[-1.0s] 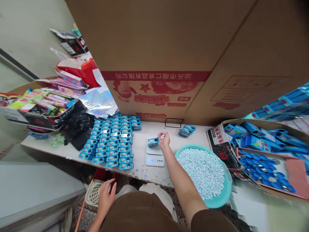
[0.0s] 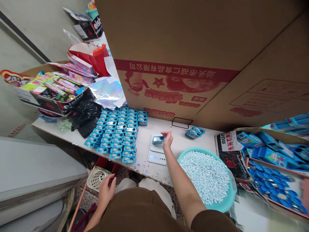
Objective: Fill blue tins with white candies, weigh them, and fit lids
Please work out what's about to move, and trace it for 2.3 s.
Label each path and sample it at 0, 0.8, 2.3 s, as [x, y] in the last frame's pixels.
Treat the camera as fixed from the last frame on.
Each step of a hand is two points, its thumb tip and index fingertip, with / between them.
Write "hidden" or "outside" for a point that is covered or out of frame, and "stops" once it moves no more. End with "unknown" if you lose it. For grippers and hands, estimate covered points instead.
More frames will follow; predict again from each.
left hand: [115, 179]/[115, 176] [123, 170]/[123, 167] [137, 160]/[137, 158]
right hand: [171, 131]/[163, 133] [198, 154]/[188, 153] [175, 144]/[173, 143]

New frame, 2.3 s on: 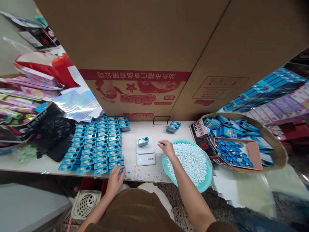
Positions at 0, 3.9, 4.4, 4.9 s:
right hand: [159, 144]/[157, 143] [176, 166]/[176, 166] [176, 165]/[174, 164] [179, 155]/[180, 155]

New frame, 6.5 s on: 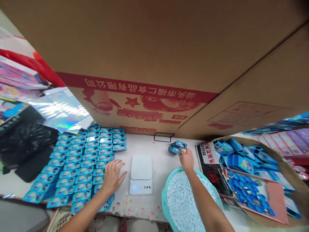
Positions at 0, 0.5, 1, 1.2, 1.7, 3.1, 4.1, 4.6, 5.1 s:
blue candy tin: [175, 150] [168, 155] [142, 169] stops
left hand: [124, 170]/[124, 164] [120, 210]/[118, 201] [114, 222]/[113, 213] [113, 225]/[111, 215] [119, 225]/[118, 215] [131, 198]/[131, 190] [127, 199]/[127, 191] [118, 204]/[117, 196] [120, 200]/[120, 192]
right hand: [180, 154]/[179, 155] [171, 159]/[170, 160] [147, 173]/[146, 173] [149, 175]/[151, 168] [182, 201]/[183, 195] [179, 205]/[176, 201] [155, 174]/[152, 171] [150, 169]/[148, 166] [175, 198]/[177, 193]

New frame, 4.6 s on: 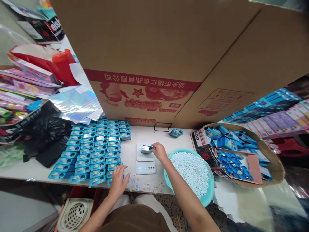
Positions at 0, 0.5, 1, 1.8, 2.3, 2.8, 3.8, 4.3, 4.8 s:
blue candy tin: [147, 150] [148, 148] [148, 148] [129, 144] [126, 138] stops
blue candy tin: [176, 133] [176, 133] [176, 133] [176, 133] [176, 133] [167, 135] [149, 150] stops
left hand: [129, 172]/[128, 168] [130, 170]/[129, 165] [134, 168]/[134, 164] [129, 145]/[130, 141] [126, 141]/[127, 136] [125, 175]/[125, 168] [121, 189]/[121, 183] unknown
right hand: [153, 149]/[151, 146] [174, 171]/[176, 168] [176, 172]/[174, 170] [183, 179]/[183, 176] [178, 139]/[177, 132] [169, 137]/[169, 133] [165, 169]/[169, 161] unknown

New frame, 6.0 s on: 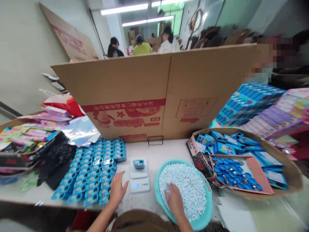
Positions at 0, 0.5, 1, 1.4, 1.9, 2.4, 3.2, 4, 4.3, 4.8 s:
blue candy tin: [139, 164] [141, 163] [145, 162] [168, 180] [170, 180] [155, 177] [168, 184] [139, 163] stops

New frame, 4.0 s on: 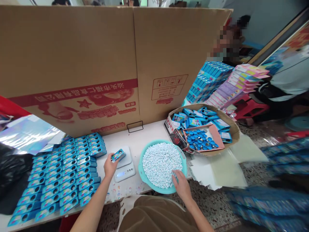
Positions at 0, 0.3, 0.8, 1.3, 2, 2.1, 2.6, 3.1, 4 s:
blue candy tin: [118, 155] [118, 156] [119, 156] [119, 156] [141, 158] [141, 157] [137, 160] [117, 156] [117, 156]
left hand: [119, 158]/[115, 155] [118, 162]/[110, 153] [115, 176]/[105, 170] [115, 168]/[107, 161] [139, 161]/[139, 155] [139, 161]/[139, 155] [136, 163]/[133, 158] [118, 159]/[113, 155] [111, 164]/[108, 163]

